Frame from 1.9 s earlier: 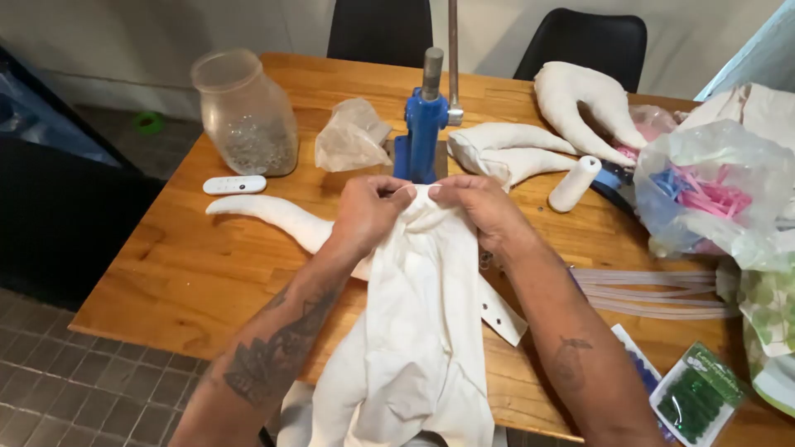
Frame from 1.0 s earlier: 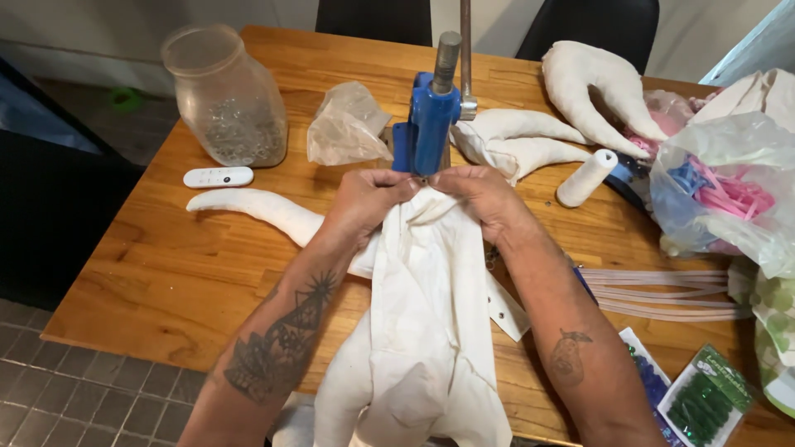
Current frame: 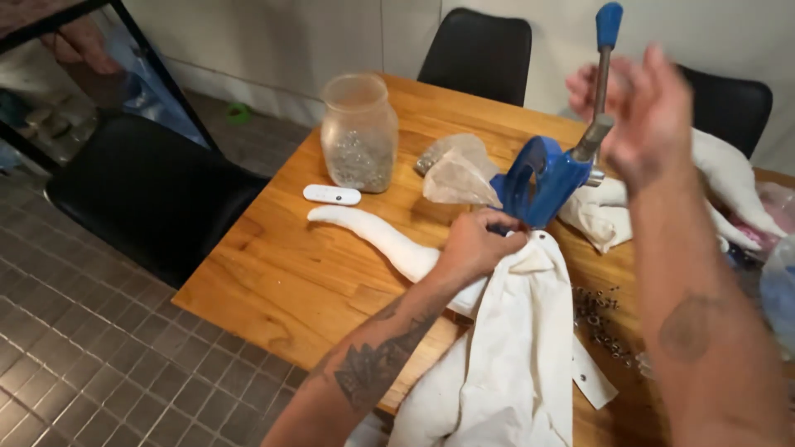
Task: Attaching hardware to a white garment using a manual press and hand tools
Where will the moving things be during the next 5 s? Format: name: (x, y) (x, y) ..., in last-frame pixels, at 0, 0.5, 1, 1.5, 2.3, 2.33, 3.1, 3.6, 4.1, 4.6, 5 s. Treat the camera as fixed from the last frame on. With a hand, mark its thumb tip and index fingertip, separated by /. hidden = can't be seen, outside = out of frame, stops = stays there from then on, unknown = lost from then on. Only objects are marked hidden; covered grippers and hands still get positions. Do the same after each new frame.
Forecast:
white garment with stuffed horn: (515, 341) (509, 360) (513, 363) (510, 358) (496, 359) (496, 361) (503, 358) (509, 373) (505, 434) outside outside
press lever with blue grip: (602, 77) (641, 94) (731, 135) (794, 166) (758, 264) (762, 265) (766, 91) (671, 141) stops
left hand: (527, 235)/(523, 230) (525, 242)/(526, 233) (528, 245)/(529, 234) (513, 246)/(509, 246) (506, 239)/(504, 235) (506, 238)/(504, 234) (513, 243)/(510, 240) (516, 261)/(524, 258) (507, 327)/(514, 327) (469, 408)/(468, 406) (463, 429)/(460, 423)

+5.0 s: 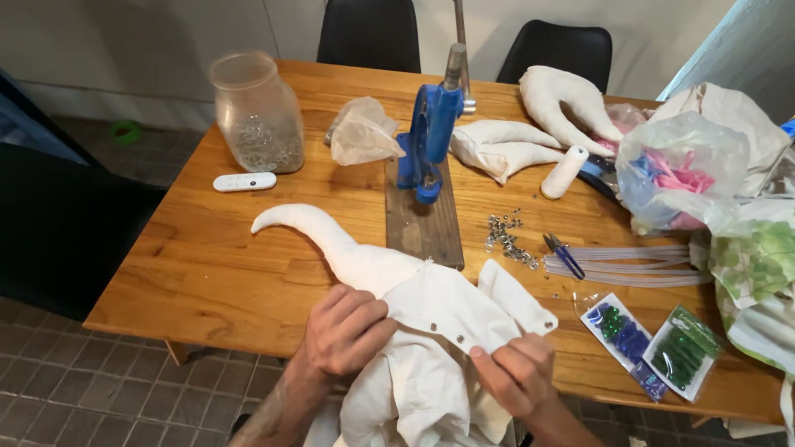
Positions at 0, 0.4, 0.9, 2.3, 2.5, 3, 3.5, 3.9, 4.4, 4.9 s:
white garment with stuffed horn: (429, 345) (433, 342) (443, 333) (448, 343) (456, 346) (458, 343) (451, 340) (455, 346) (462, 347) (458, 341)
small pink chalk piece: hidden hidden (500, 263) hidden hidden hidden (458, 295) (460, 301) stops
left hand: (388, 322)/(389, 324) (385, 322)/(388, 317) (409, 309)/(418, 296) (438, 301)/(429, 300) (449, 307)/(438, 307) (450, 297)/(439, 296) (442, 294)/(431, 291) (444, 296)/(433, 291) (449, 297)/(437, 291) (462, 300)/(436, 289)
right hand: (477, 348)/(478, 350) (497, 344)/(502, 351) (512, 312)/(512, 298) (482, 260)/(492, 263) (485, 260)/(494, 263) (486, 268)/(487, 267) (456, 284)/(456, 287) (457, 295)/(458, 293) (461, 295)/(465, 296) (471, 289)/(466, 293)

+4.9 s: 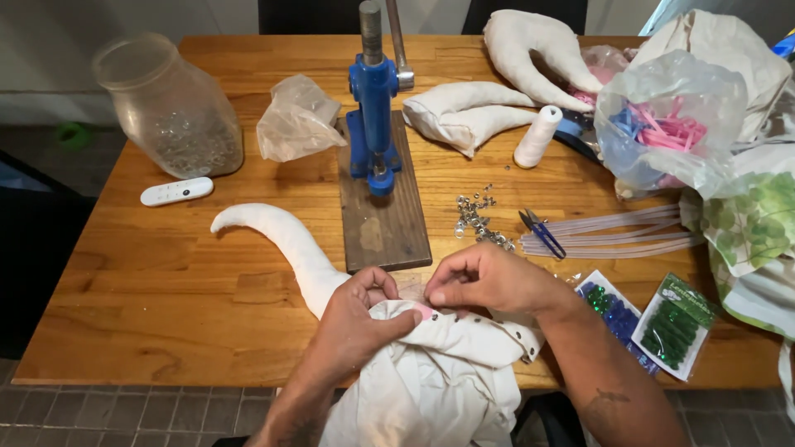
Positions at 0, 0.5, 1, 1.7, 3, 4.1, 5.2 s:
white garment with stuffed horn: (420, 360) (418, 358) (425, 363) (426, 364) (407, 369) (399, 376) (389, 374)
blue thread snips: (542, 233) (542, 233) (542, 233) hidden (477, 306) (426, 324) (453, 314)
left hand: (422, 311)/(391, 303) (423, 317)/(396, 303) (421, 319)/(397, 304) (419, 318)/(394, 305) (418, 321)/(393, 307) (411, 326)/(400, 312) (403, 326)/(394, 301)
right hand: (430, 299)/(427, 302) (426, 304)/(430, 308) (448, 264)/(443, 267) (494, 221)/(493, 220) (461, 318)/(460, 293) (420, 331)/(428, 320) (419, 333)/(434, 326)

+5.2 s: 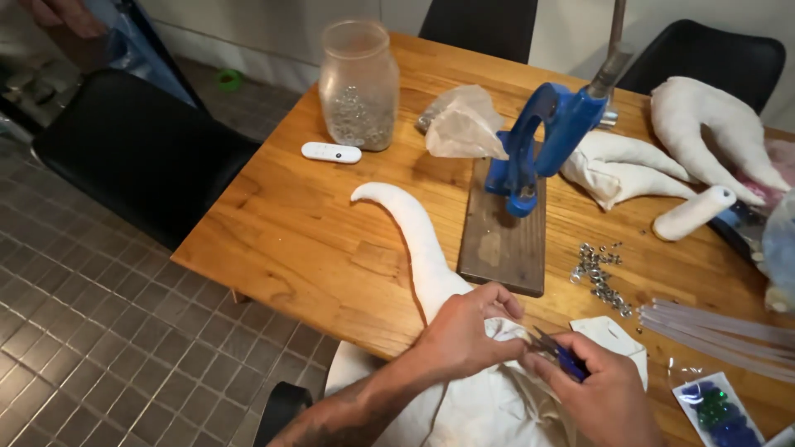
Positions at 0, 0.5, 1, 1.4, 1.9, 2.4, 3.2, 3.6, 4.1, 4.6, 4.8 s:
white garment with stuffed horn: (491, 385) (511, 381) (506, 384) (508, 389) (494, 398) (494, 402) (486, 417) stops
blue thread snips: (562, 355) (592, 296) (569, 344) (573, 349) (561, 396) (553, 388) (552, 405) (545, 397) (551, 404) (545, 387) (545, 383)
left hand: (519, 346)/(514, 319) (517, 339)/(512, 317) (512, 337)/(510, 320) (516, 334)/(512, 335) (519, 352)/(506, 346) (517, 350)/(507, 344) (513, 358)/(505, 355) (515, 360)/(511, 357) (515, 354)/(505, 346) stops
right hand: (523, 359)/(538, 359) (561, 303)/(565, 306) (533, 341)/(533, 340) (540, 351)/(545, 346) (539, 392)/(552, 375) (536, 385)/(549, 373) (536, 394)/(549, 394) (534, 388)/(544, 395) (534, 398)/(554, 388) (538, 385)/(554, 379) (540, 380)/(556, 377)

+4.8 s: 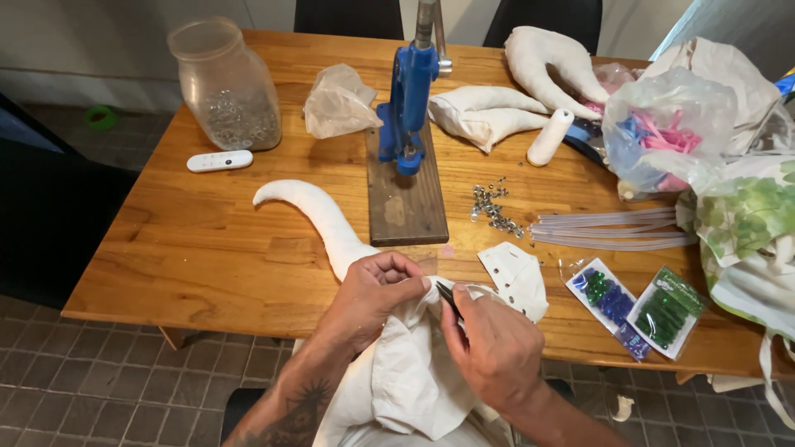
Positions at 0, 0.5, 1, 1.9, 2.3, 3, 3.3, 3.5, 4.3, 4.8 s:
white garment with stuffed horn: (410, 350) (412, 350) (413, 350) (414, 351) (415, 349) (419, 349) (422, 346) (422, 345) (423, 335) (422, 333)
blue thread snips: (450, 300) (448, 298) (464, 312) (462, 309) (468, 308) (468, 304) (469, 302) (469, 300) (476, 291) (477, 289)
left hand: (429, 283)/(419, 279) (430, 283)/(420, 279) (427, 284)/(418, 279) (430, 282)/(419, 278) (430, 281)/(419, 277) (436, 287)/(425, 282) (437, 288)/(429, 284) (438, 292)/(434, 286) (441, 287)/(436, 280) (442, 284)/(440, 279)

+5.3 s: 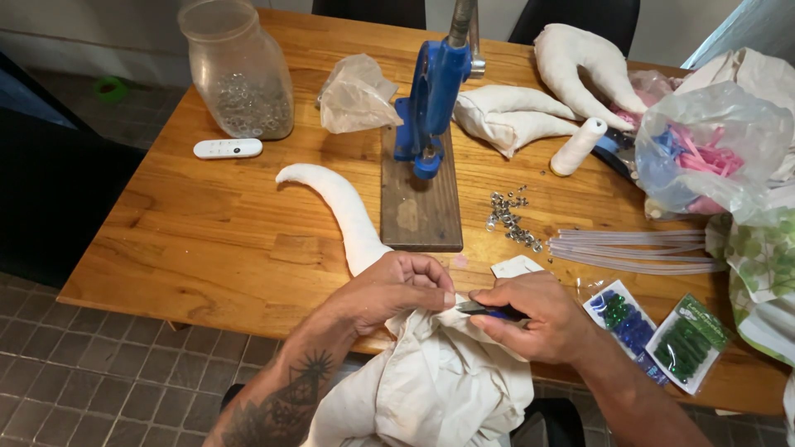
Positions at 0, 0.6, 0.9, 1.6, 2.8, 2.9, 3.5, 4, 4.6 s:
white garment with stuffed horn: (429, 355) (427, 356) (428, 356) (428, 357) (423, 369) stops
blue thread snips: (492, 312) (491, 312) (492, 311) (492, 312) (486, 341) stops
right hand: (473, 324)/(475, 303) (473, 324)/(475, 303) (475, 319)/(474, 305) (474, 320)/(473, 307) (466, 340)/(477, 322) (467, 341)/(477, 324) (464, 344)/(476, 331) (463, 342)/(478, 329) (465, 345)/(482, 326)

